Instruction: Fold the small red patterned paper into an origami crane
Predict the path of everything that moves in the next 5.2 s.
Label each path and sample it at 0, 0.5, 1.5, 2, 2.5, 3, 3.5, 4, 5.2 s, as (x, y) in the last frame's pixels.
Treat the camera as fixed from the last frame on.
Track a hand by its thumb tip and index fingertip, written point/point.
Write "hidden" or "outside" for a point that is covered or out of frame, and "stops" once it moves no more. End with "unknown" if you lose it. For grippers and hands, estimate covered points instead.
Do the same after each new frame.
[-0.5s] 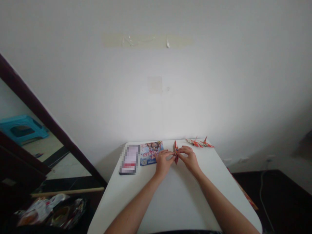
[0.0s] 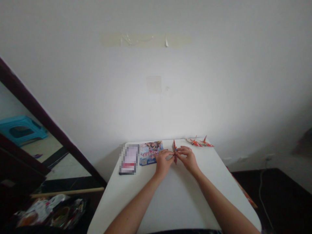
red patterned origami paper: (175, 151) (175, 152) (175, 153) (176, 154) (175, 154) (175, 155) (174, 159) (175, 159) (176, 155)
right hand: (176, 153)/(175, 154) (177, 152)/(176, 153) (177, 153)/(177, 153) (177, 154)/(178, 154) (177, 154)/(177, 153) (176, 154)/(176, 153) (177, 157)/(174, 155) (176, 157)/(173, 156) (182, 152)/(182, 147)

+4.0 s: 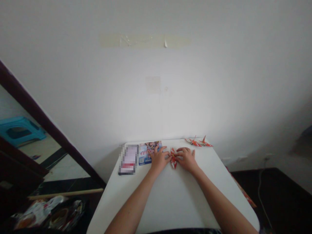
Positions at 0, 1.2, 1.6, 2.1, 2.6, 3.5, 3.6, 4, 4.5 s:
left hand: (171, 158)/(171, 158) (172, 160)/(173, 160) (175, 164)/(177, 157) (175, 163)/(176, 155) (175, 161)/(174, 156) (174, 159)/(173, 151) (174, 160)/(174, 151) (174, 159)/(173, 150) (172, 156)/(171, 151)
right hand: (176, 158)/(173, 156) (182, 153)/(181, 147) (181, 153)/(181, 150) (178, 154)/(176, 149) (178, 155)/(178, 153) (177, 156)/(176, 155) (177, 157)/(176, 155) (176, 157)/(175, 155) (176, 158)/(174, 157)

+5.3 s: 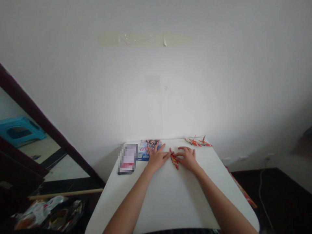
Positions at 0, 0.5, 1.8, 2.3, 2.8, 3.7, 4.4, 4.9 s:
left hand: (171, 156)/(172, 153) (172, 154)/(172, 150) (171, 164)/(170, 158) (171, 165)/(170, 158) (169, 159)/(170, 157) (169, 156)/(170, 156) stops

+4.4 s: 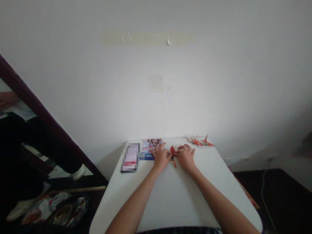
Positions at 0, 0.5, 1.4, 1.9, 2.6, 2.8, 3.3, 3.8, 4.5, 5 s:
left hand: (171, 155)/(171, 156) (171, 155)/(170, 154) (171, 155)/(170, 157) (171, 155)/(170, 152) (172, 155)/(172, 154) (172, 154)/(171, 156) (172, 155)/(172, 152) (172, 154)/(171, 148) (171, 155)/(170, 146) (171, 157)/(170, 151)
right hand: (176, 153)/(175, 155) (175, 153)/(176, 155) (175, 154)/(176, 155) (175, 155)/(176, 153) (175, 154)/(175, 153) (175, 154)/(175, 153) (175, 153)/(175, 151) (174, 153)/(173, 148) (175, 154)/(176, 148) (175, 156)/(174, 154)

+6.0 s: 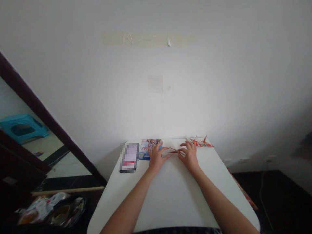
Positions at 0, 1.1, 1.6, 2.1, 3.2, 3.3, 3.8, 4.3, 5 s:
red patterned origami paper: (174, 151) (174, 158) (174, 158) (174, 158) (174, 154) stops
left hand: (168, 156)/(168, 150) (171, 156)/(170, 154) (172, 156)/(171, 156) stops
right hand: (179, 152)/(178, 152) (175, 158)/(173, 157) (176, 156)/(174, 154) (177, 158)/(174, 158) (178, 156)/(176, 156) (178, 157)/(176, 156) (177, 156)/(176, 158) stops

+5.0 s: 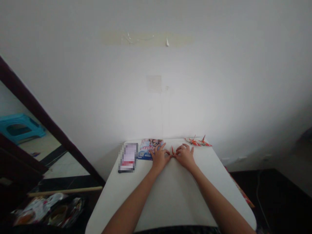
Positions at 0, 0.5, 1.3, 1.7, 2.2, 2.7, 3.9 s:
left hand: (171, 156)/(170, 156) (171, 156)/(171, 155) (171, 155)/(171, 149) (171, 155)/(170, 148) (169, 156)/(170, 153) (170, 155)/(170, 155) (172, 158)/(172, 156)
right hand: (175, 154)/(175, 157) (174, 155)/(175, 155) (174, 155)/(173, 149) (174, 155)/(173, 148) (174, 156)/(173, 154) stops

